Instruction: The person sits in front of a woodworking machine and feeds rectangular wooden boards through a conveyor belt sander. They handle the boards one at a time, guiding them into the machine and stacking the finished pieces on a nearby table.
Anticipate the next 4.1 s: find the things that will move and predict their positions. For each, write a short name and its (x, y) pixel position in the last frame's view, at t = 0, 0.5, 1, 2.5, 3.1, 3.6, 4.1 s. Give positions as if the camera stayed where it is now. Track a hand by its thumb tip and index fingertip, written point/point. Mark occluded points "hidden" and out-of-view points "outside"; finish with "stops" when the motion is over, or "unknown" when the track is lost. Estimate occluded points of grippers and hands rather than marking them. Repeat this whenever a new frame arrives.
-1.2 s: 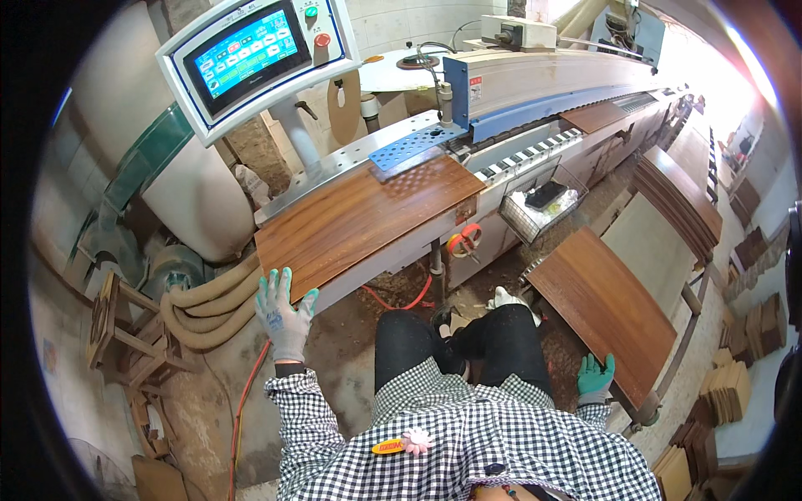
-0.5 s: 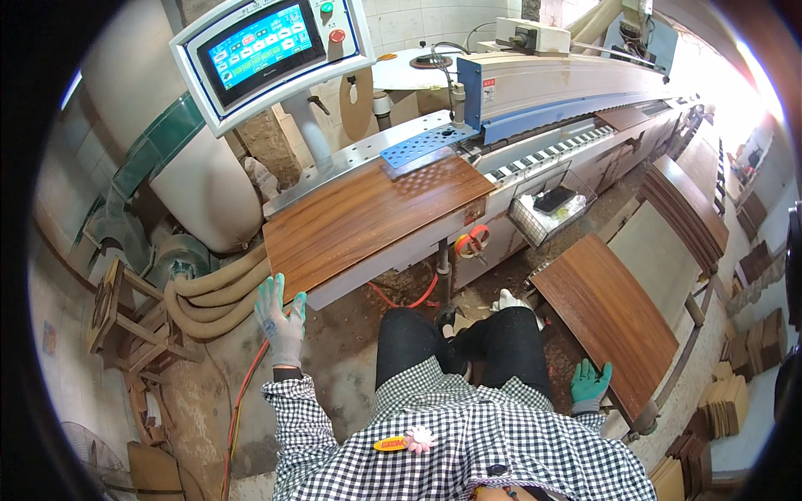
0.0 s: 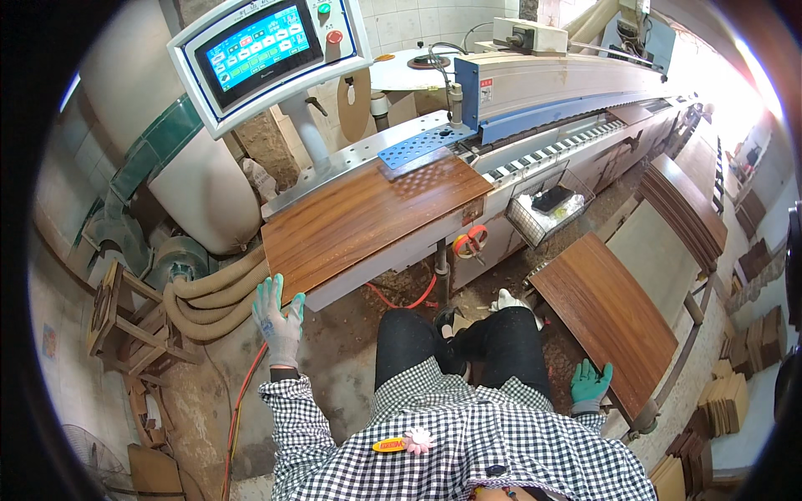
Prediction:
brown wood-grain board: (376, 222) (396, 212) (448, 186) (565, 130) stops
brown wood-grain board: (606, 317) (607, 317) (611, 314) (378, 222) stops
left hand: (300, 297)/(277, 275) (327, 281)/(300, 255) (377, 251)/(355, 223) (319, 287)/(292, 264) (319, 288)/(291, 264) (319, 287)/(291, 264) (305, 295)/(282, 272)
right hand: (611, 365)/(600, 357) (619, 370)/(608, 363) (629, 369)/(624, 362) (569, 299)/(583, 280) (580, 339)/(592, 326) (618, 359)/(611, 354) (612, 361)/(601, 357)

